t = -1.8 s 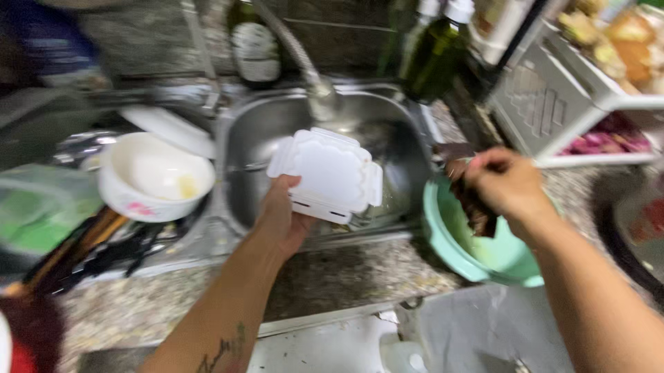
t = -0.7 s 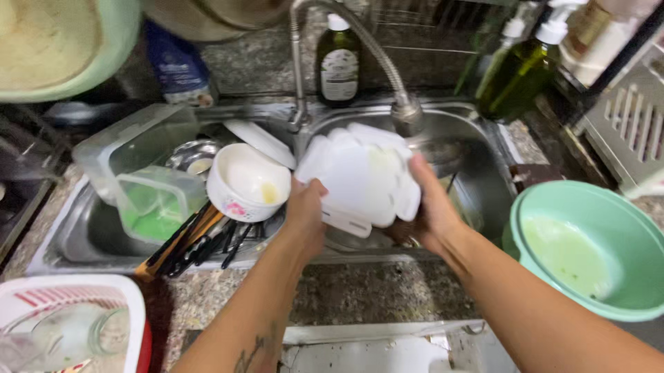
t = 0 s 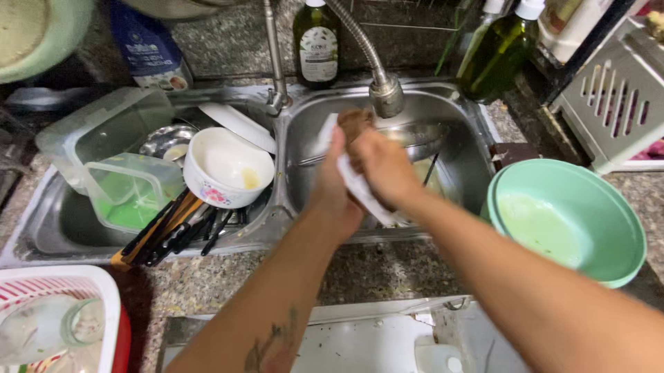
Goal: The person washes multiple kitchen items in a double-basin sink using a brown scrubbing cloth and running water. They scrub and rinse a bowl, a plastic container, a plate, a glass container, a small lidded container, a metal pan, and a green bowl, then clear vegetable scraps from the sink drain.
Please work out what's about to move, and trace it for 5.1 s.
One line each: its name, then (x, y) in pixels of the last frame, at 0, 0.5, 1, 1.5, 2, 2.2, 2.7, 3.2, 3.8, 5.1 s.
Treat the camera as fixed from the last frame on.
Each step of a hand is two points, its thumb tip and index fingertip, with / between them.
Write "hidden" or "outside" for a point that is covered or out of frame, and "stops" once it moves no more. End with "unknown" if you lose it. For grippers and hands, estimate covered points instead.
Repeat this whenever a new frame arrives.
brown scrubbing cloth: (354, 126) (337, 159) (343, 149) (382, 161) (499, 131) (586, 138) (510, 231) (538, 173) (422, 159) (568, 249)
white plastic clip lid: (353, 176) (335, 153) (351, 192) (302, 156) (109, 145) (136, 140) stops
black chopstick: (430, 171) (430, 171) (430, 171) (430, 171) (430, 171) (430, 171) (447, 173) (459, 140) (296, 223) hidden
clear rectangular glass container: (434, 184) (434, 184) (434, 184) (434, 184) (434, 184) (434, 184) (434, 184) (434, 184) (434, 184) (411, 194)
left hand: (325, 126)/(369, 134) (294, 135)/(351, 133) (320, 150)/(353, 141) (267, 150)/(275, 148) (161, 123)/(138, 111) (330, 161)/(337, 163) (404, 210)/(401, 209) (388, 196)/(385, 206) (290, 226)/(311, 213) (419, 220)/(417, 221)
right hand: (355, 146)/(349, 159) (343, 172)/(347, 171) (330, 139)/(338, 132) (381, 143)/(393, 142) (512, 79)/(517, 104) (616, 83)/(601, 90) (509, 281)/(503, 203) (536, 157)/(521, 158) (438, 140)/(415, 141) (537, 213)/(557, 222)

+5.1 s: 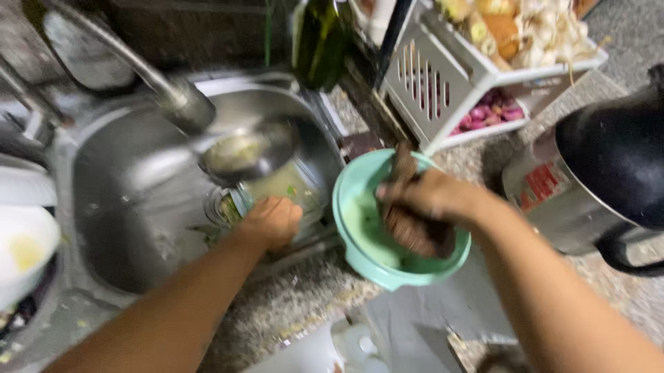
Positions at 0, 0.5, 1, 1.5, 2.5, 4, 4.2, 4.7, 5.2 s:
brown scrubbing cloth: (413, 218) (398, 207) (180, 209) (241, 194) (126, 214) (157, 172) (161, 174) (147, 209) (196, 235)
clear rectangular glass container: (280, 193) (262, 179) (175, 230) (121, 180) (129, 228) (82, 240) (81, 217) (108, 219) (85, 269)
left hand: (291, 220)/(290, 221) (230, 150)/(246, 172) (134, 170)/(170, 199) (204, 187)/(178, 205) (65, 203)/(155, 180) (191, 241)/(69, 140) (171, 227)/(73, 133) (100, 180)/(176, 183) (77, 263)/(84, 213)
right hand: (383, 193)/(402, 194) (398, 175)/(398, 175) (140, 144)/(144, 135) (234, 151)/(196, 157) (118, 191)/(100, 116) (166, 76)/(110, 149) (124, 163)/(124, 153) (146, 212)/(139, 219) (164, 222)/(196, 186)

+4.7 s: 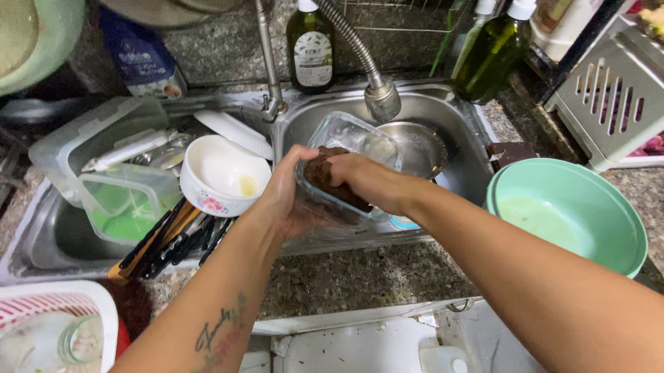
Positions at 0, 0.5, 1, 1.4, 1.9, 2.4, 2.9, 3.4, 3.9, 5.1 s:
brown scrubbing cloth: (330, 178) (352, 208) (469, 128) (569, 212) (507, 251) (537, 178) (393, 155) (451, 119) (594, 157) (516, 209)
black chopstick: (440, 197) (440, 197) (440, 197) (440, 197) (417, 192) (439, 144) (350, 181) (74, 224) hidden hidden
clear rectangular glass container: (351, 168) (309, 204) (244, 236) (227, 239) stops
clear lid with blue rim: (407, 218) (407, 218) (407, 218) (407, 218) (407, 218) (407, 218) (407, 218) (407, 218) (407, 218) (323, 183)
left hand: (315, 150)/(350, 164) (275, 207)/(282, 175) (193, 252)/(205, 235) (296, 168)/(295, 171) (425, 229)/(414, 233) (395, 201)/(392, 216) (319, 218)/(323, 217) (122, 216)/(75, 242) (343, 179)/(317, 193) (297, 182)/(291, 179)
right hand: (331, 180)/(320, 186) (336, 192)/(359, 170) (476, 100)/(474, 117) (560, 188)/(581, 214) (499, 267)/(533, 218) (530, 160)/(507, 163) (417, 132)/(390, 132) (465, 84)/(458, 88) (576, 117)/(578, 140) (519, 195)/(513, 189)

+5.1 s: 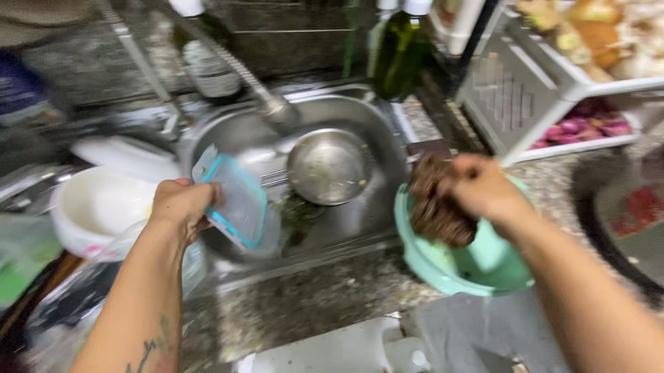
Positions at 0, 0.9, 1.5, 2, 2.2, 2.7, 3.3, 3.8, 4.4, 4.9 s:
brown scrubbing cloth: (440, 202) (244, 175) (229, 213) (261, 206) (275, 168) (269, 184) (254, 142) (267, 171) (292, 173) (238, 139)
clear lid with blue rim: (237, 201) (246, 208) (242, 209) (216, 189) (249, 211) (229, 200) (251, 210) (200, 176) (221, 173) (209, 201)
left hand: (216, 199)/(211, 196) (240, 222)/(222, 168) (237, 247)/(220, 175) (239, 223)/(192, 161) (255, 236)/(213, 166) (228, 225)/(186, 162) (231, 189)/(214, 167) (178, 182)/(165, 163) (205, 185)/(150, 167) (239, 208)/(234, 180)
right hand: (441, 188)/(436, 182) (243, 179)/(249, 175) (228, 215)/(217, 200) (264, 207)/(278, 205) (275, 178)/(282, 169) (263, 189)/(284, 176) (241, 146)/(245, 125) (274, 184)/(277, 173) (275, 168)/(268, 175) (252, 109)/(245, 123)

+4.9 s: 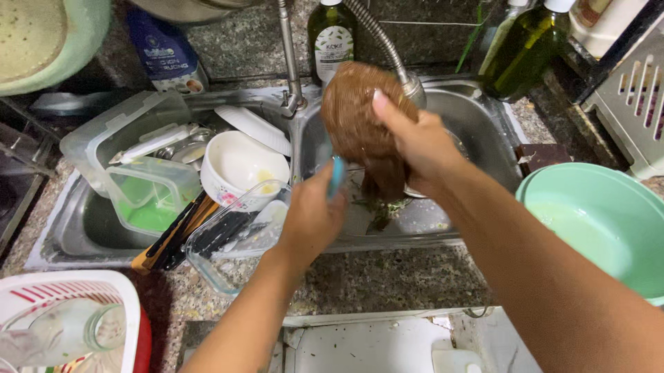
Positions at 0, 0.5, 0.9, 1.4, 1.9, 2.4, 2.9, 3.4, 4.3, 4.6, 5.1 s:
brown scrubbing cloth: (363, 124) (300, 142) (348, 175) (408, 171) (371, 201) (472, 146) (650, 195) (554, 247) (556, 238) (444, 148) (372, 194)
clear lid with blue rim: (337, 176) (353, 194) (315, 168) (333, 177) (181, 144) stops
small steel pan with wire handle: (431, 166) (431, 166) (431, 166) (431, 166) (431, 166) (431, 166) (412, 172) (403, 149) (409, 215) (409, 210) (405, 208)
left hand: (349, 189)/(346, 163) (351, 197)/(351, 163) (318, 172)/(318, 145) (304, 182)/(313, 154) (181, 178)/(175, 157) (324, 153)/(326, 152) (342, 213)/(338, 195) (349, 198)/(349, 190) (388, 287)/(362, 300) (385, 281)/(369, 287) (380, 282)/(363, 303)
right hand: (386, 97)/(369, 110) (304, 142)/(302, 125) (361, 183)/(357, 171) (401, 130)/(398, 140) (377, 183)/(379, 190) (509, 82)/(487, 115) outside (524, 249)/(559, 233) (541, 209)/(548, 213) (461, 138)/(468, 123) (394, 211)/(386, 192)

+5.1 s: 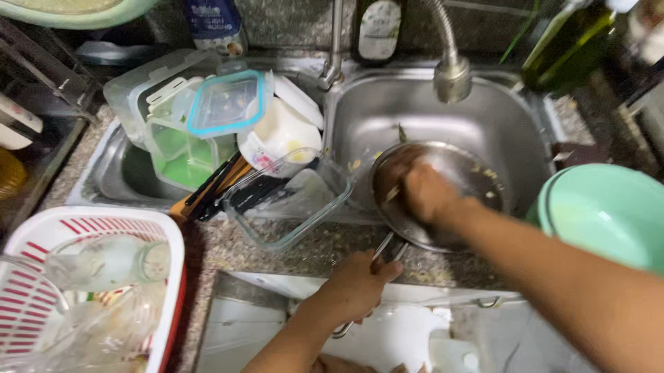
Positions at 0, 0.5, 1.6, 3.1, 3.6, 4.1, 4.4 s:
brown scrubbing cloth: (398, 181) (401, 213) (461, 180) (421, 163) (398, 195) (442, 205) (405, 221)
left hand: (403, 266)/(384, 283) (410, 265)/(398, 290) (414, 254)/(400, 281) (415, 253)/(400, 281) (413, 254)/(396, 285) (405, 247)/(384, 280) (392, 270)/(370, 275)
right hand: (419, 200)/(412, 181) (392, 219)/(398, 205) (477, 197)/(471, 181) (412, 187)/(424, 186) (395, 206)/(401, 199) (439, 217)/(438, 208) (389, 243)/(392, 231)

